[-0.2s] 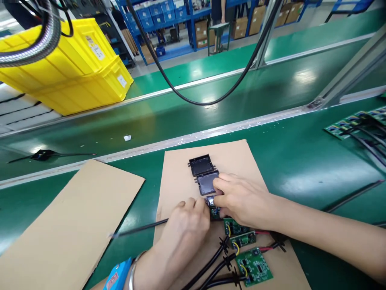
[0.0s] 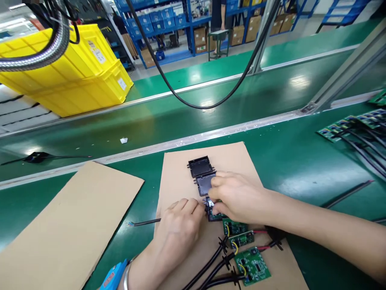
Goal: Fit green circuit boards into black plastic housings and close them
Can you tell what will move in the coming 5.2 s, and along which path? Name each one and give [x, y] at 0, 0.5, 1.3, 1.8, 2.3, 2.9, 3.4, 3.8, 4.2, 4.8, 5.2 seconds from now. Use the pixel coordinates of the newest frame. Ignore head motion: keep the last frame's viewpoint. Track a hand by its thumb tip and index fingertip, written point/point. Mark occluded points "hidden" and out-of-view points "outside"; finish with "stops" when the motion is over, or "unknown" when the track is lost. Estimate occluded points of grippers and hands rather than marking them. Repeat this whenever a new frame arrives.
green circuit board with cables: [213, 209] [216, 211] [226, 202] [223, 201] [218, 200] [216, 200] [218, 201] [220, 208] [212, 206] [158, 129] [158, 129]
black plastic housing: [214, 214] [215, 215] [226, 205] [226, 202] [221, 202] [221, 202] [222, 203] [222, 208] [212, 206] [158, 129] [158, 129]
green circuit board with cables: [235, 227] [235, 227] [235, 227] [235, 227] [235, 227] [235, 227] [235, 227] [235, 227] [235, 227] [235, 227] [222, 215]
black plastic housing: [206, 184] [206, 184] [206, 184] [206, 184] [206, 184] [206, 184] [206, 184] [206, 184] [206, 184] [208, 182] [207, 197]
left hand: [197, 211]/[201, 212] [202, 215]/[206, 210] [210, 223]/[221, 209] [220, 223]/[222, 217] [223, 223]/[220, 219] [217, 219]/[220, 217] [215, 218]/[228, 205] [211, 220]/[223, 197] [189, 215]/[193, 214] [206, 180]/[206, 172] [225, 226]/[222, 224]
right hand: [214, 209]/[220, 206] [216, 215]/[219, 207] [232, 209]/[221, 195] [237, 214]/[224, 200] [246, 202]/[238, 209] [240, 207]/[236, 210] [237, 206]/[238, 208] [238, 202]/[237, 208] [262, 196]/[259, 197] [241, 188]/[244, 188] [245, 209]/[244, 213]

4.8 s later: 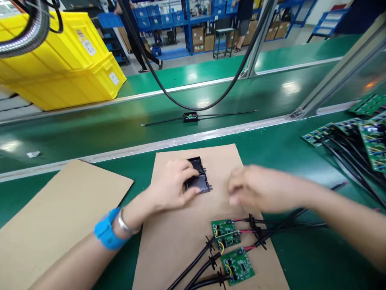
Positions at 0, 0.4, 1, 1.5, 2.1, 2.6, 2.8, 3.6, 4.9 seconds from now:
green circuit board with cables: [223, 228] [210, 217] [193, 203] [192, 210] [193, 213] [194, 212] [194, 213] [199, 209] [198, 215]
black plastic housing: [198, 184] [196, 199] [189, 205] [188, 212] [191, 215] [192, 214] [193, 214] [199, 211] [200, 216]
left hand: [197, 182]/[197, 174] [212, 227]/[209, 226] [195, 215]/[184, 194] [191, 224]/[188, 198] [178, 220]/[184, 218] [175, 218]/[181, 217] [173, 222]/[179, 221] [170, 223]/[177, 214] [186, 226]/[201, 217]
right hand: [230, 190]/[233, 190] [232, 211]/[231, 215] [203, 196]/[199, 198] [199, 207]/[201, 207] [201, 205]/[197, 212] [203, 204]/[201, 212] [202, 206]/[201, 212] [203, 214]/[202, 198] [196, 203]/[194, 206]

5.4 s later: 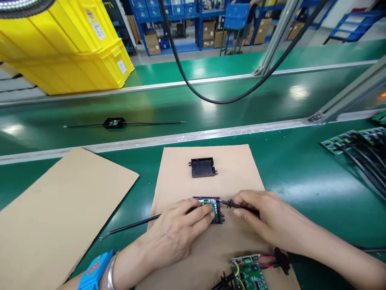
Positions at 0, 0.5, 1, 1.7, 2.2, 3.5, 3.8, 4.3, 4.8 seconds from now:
green circuit board with cables: [209, 209] [201, 210] [198, 207] [206, 205] [207, 209] [214, 216] [213, 218] [213, 113] [213, 113]
black plastic housing: [212, 211] [204, 211] [202, 211] [209, 207] [209, 212] [216, 217] [213, 218] [213, 113] [213, 113]
black plastic housing: [203, 168] [203, 168] [203, 168] [203, 168] [203, 168] [203, 168] [203, 168] [203, 168] [214, 209]
left hand: [190, 227]/[213, 216] [199, 228]/[210, 221] [201, 225]/[213, 208] [200, 225]/[216, 212] [190, 230]/[216, 209] [193, 229]/[218, 211] [184, 220]/[193, 207] [192, 132]/[195, 122] [223, 241]/[218, 198]
right hand: [242, 210]/[240, 212] [234, 207]/[228, 219] [228, 215]/[223, 216] [226, 214]/[230, 221] [235, 209]/[225, 212] [248, 215]/[244, 209] [260, 201]/[256, 202] [240, 120]/[233, 111] [255, 255]/[263, 266]

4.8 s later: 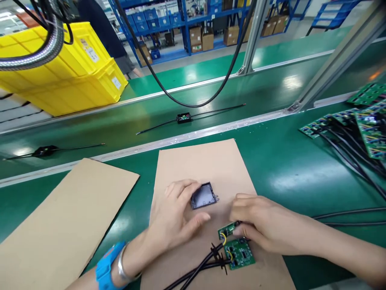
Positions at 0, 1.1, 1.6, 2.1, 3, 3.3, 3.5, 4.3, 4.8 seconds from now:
green circuit board with cables: [228, 230] [201, 201] [200, 201] [199, 199] [200, 204] [210, 198] stops
black plastic housing: [203, 196] [194, 200] [199, 201] [199, 200] [200, 204] [210, 199] [212, 200] stops
left hand: [210, 220]/[205, 186] [199, 215]/[196, 191] [197, 211]/[197, 193] [184, 201]/[188, 206] [187, 203]/[189, 205] [199, 221]/[206, 207] [205, 217]/[215, 205] [201, 214]/[211, 209] [196, 216]/[209, 212]
right hand: [237, 229]/[243, 236] [208, 197]/[202, 197] [203, 196]/[204, 199] [203, 195]/[206, 200] [193, 201]/[192, 193] [206, 217]/[203, 190] [216, 218]/[209, 196] [231, 190]/[228, 196] [226, 190]/[230, 200]

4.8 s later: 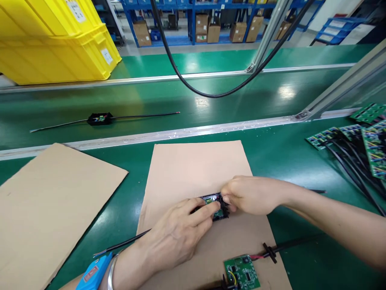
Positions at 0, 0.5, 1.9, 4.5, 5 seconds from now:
brown cardboard sheet: [49, 211] [49, 211] [49, 211] hidden [95, 197]
left hand: [195, 227]/[209, 222] [198, 231]/[211, 225] [212, 225]/[221, 211] unknown

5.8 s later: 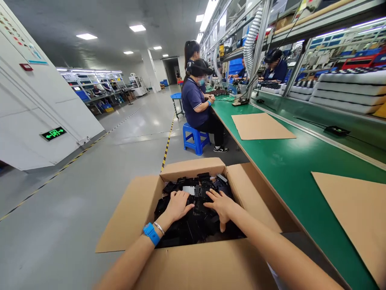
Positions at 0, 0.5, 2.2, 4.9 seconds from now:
left hand: [192, 205]/[191, 197] [206, 225]/[211, 218] outside unknown
right hand: [220, 226]/[205, 206] [217, 224]/[213, 216] unknown

